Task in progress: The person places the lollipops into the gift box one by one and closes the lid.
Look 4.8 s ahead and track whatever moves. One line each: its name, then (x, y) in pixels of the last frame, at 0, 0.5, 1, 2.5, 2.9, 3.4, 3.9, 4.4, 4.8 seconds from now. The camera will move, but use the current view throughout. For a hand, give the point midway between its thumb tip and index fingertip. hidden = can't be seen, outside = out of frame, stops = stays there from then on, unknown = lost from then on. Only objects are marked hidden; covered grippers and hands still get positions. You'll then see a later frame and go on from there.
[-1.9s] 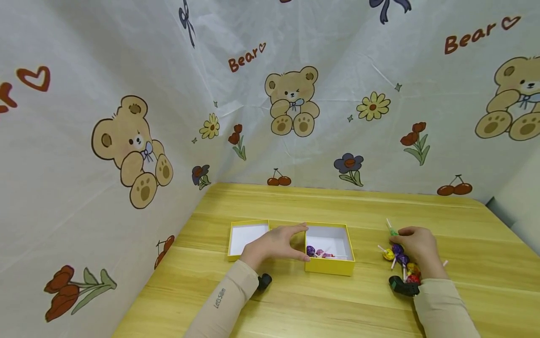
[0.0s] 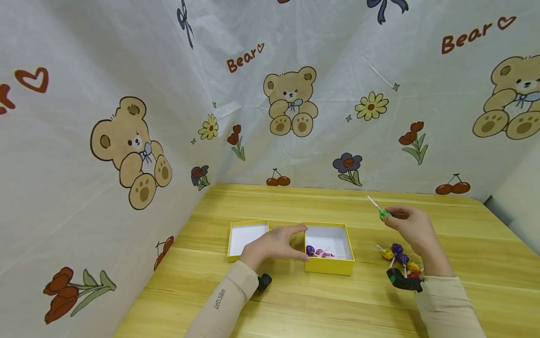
green lollipop: (384, 214) (379, 212) (370, 211) (341, 217) (330, 222) (319, 235) (313, 244) (312, 251) (312, 252)
right hand: (388, 215) (383, 211) (377, 211) (342, 218) (333, 224) (322, 236) (316, 244) stops

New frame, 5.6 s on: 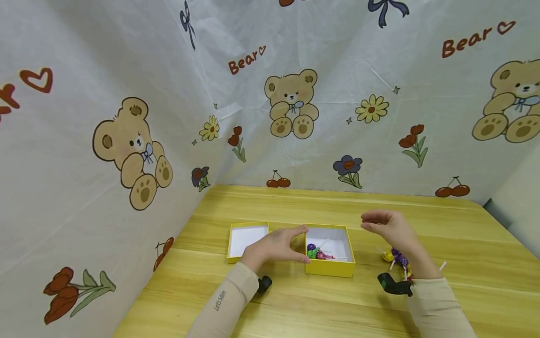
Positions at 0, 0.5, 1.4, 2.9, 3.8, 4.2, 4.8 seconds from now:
purple lollipop: (396, 252) (396, 252) (397, 252) (389, 226) (367, 217) (356, 217) (337, 227)
right hand: (365, 222) (391, 227) (400, 249) (391, 226) (370, 216) (359, 217) (341, 228)

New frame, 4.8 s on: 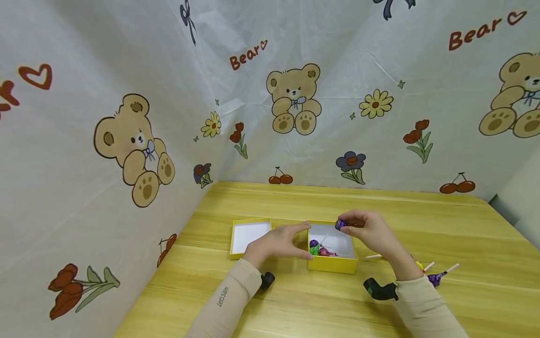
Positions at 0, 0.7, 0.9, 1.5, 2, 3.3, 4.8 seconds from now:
purple lollipop: (340, 224) (325, 237) (322, 240) (318, 245) (315, 250) stops
right hand: (344, 225) (328, 239) (326, 241) (321, 247) (321, 250) (361, 234) (391, 255)

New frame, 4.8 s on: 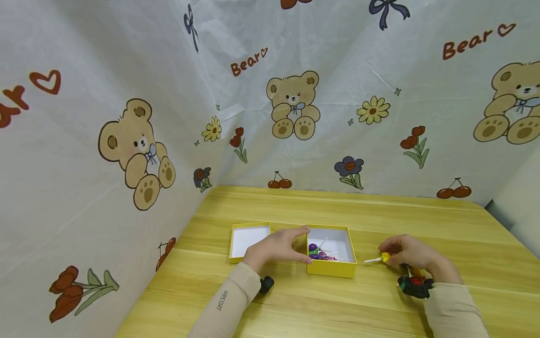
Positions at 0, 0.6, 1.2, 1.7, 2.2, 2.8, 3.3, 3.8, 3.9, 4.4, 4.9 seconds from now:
yellow lollipop: (386, 257) (386, 256) (386, 249) (383, 241) (381, 235) (375, 229) (365, 222) (355, 218) (352, 218) (335, 224) (323, 232)
right hand: (389, 258) (389, 259) (388, 252) (385, 243) (383, 235) (377, 229) (367, 224) (357, 218) (354, 219) (338, 227) (326, 235)

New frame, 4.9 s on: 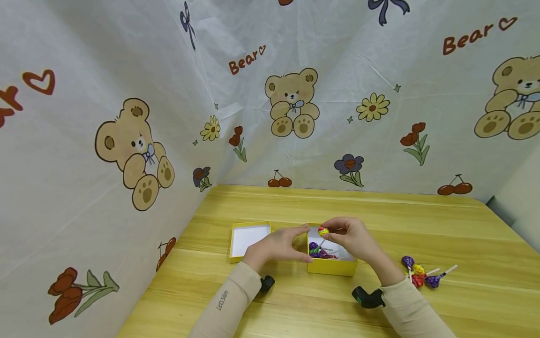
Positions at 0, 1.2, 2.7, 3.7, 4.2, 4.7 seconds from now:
yellow lollipop: (323, 231) (315, 245) stops
right hand: (326, 234) (322, 242) (358, 226) (395, 239) (411, 251) (412, 258)

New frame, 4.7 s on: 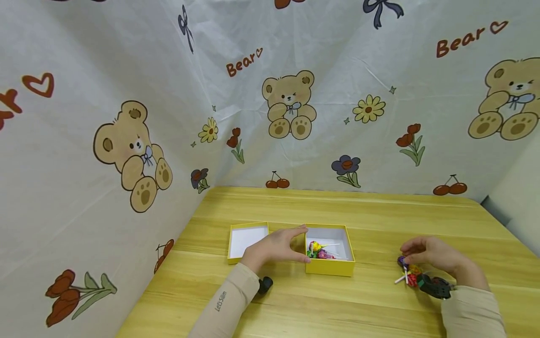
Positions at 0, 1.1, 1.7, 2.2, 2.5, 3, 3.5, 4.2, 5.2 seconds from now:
purple lollipop: (402, 261) (400, 252) (396, 245) (393, 238) (388, 233) (381, 230) (372, 226) (360, 223) (338, 227)
right hand: (408, 258) (402, 254) (397, 248) (394, 238) (390, 234) (383, 232) (375, 225) (365, 225) (342, 229)

